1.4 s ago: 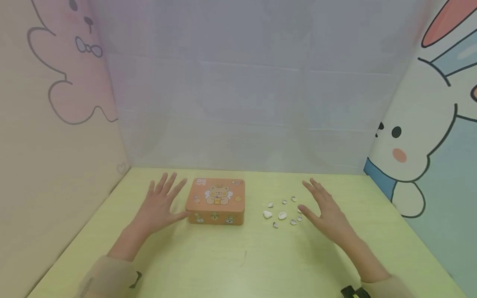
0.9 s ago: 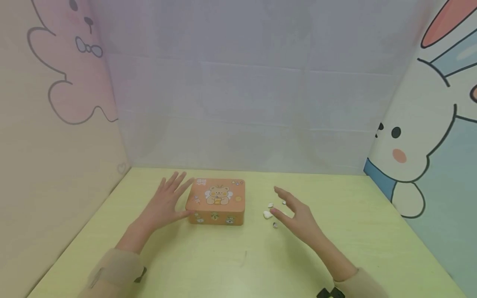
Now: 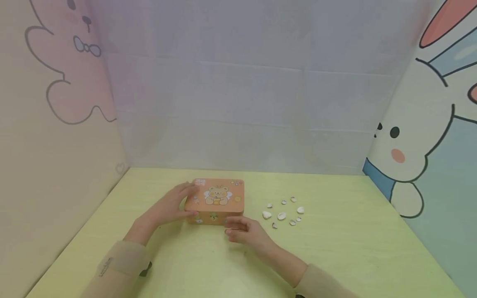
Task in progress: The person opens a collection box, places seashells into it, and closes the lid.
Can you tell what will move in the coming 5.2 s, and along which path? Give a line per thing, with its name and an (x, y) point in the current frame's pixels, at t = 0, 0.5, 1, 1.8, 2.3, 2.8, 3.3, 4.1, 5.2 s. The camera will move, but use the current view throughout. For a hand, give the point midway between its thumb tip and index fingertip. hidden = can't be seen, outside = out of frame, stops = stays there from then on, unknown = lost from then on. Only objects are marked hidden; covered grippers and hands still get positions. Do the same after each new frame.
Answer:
left hand: (197, 200) (197, 199) (197, 199) (196, 199) (197, 199) (196, 199) (197, 196) (195, 188) (191, 169)
right hand: (225, 226) (216, 229) (213, 227) (211, 225) (212, 225) (212, 223) (212, 218) (212, 206) (245, 199)

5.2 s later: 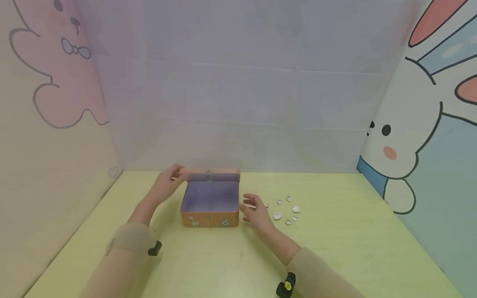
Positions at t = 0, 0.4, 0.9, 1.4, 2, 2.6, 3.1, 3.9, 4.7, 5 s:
left hand: (186, 172) (186, 167) (187, 162) (189, 165) (193, 177) (194, 183) (195, 185) (193, 193) stops
right hand: (240, 200) (237, 201) (237, 202) (239, 205) (239, 207) (239, 207) (239, 208) (255, 206) (284, 212) (289, 215)

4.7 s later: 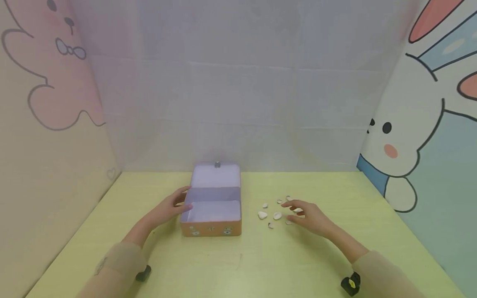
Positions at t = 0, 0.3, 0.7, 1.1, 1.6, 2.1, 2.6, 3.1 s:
tiny white seashell: hidden hidden hidden (293, 217) (293, 218) (292, 217) (284, 211) (274, 205)
right hand: (283, 212) (289, 214) (291, 216) (291, 218) (292, 221) (293, 218) (284, 213) (274, 207)

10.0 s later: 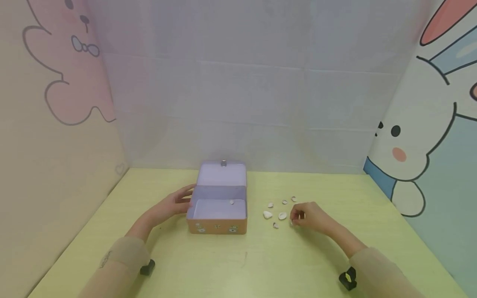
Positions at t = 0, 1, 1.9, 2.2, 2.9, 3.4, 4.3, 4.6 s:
small gray-rimmed seashell: (292, 221) (280, 206) (255, 200) (248, 200) (236, 203) (233, 204) (230, 206) (230, 206)
right hand: (292, 221) (278, 207) (254, 200) (246, 199) (235, 203) (232, 202) (249, 199) (264, 198)

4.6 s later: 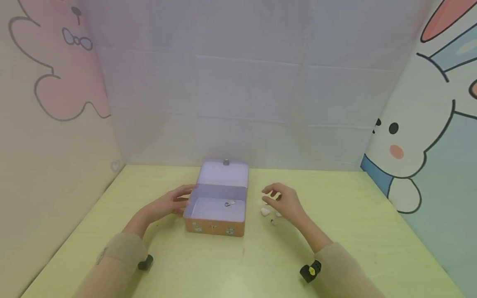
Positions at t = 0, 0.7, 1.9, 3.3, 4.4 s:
large oval white seashell: (279, 214) (279, 214) (282, 213) (268, 199) (238, 205)
right hand: (262, 196) (283, 199) (280, 214) (266, 202) (238, 208)

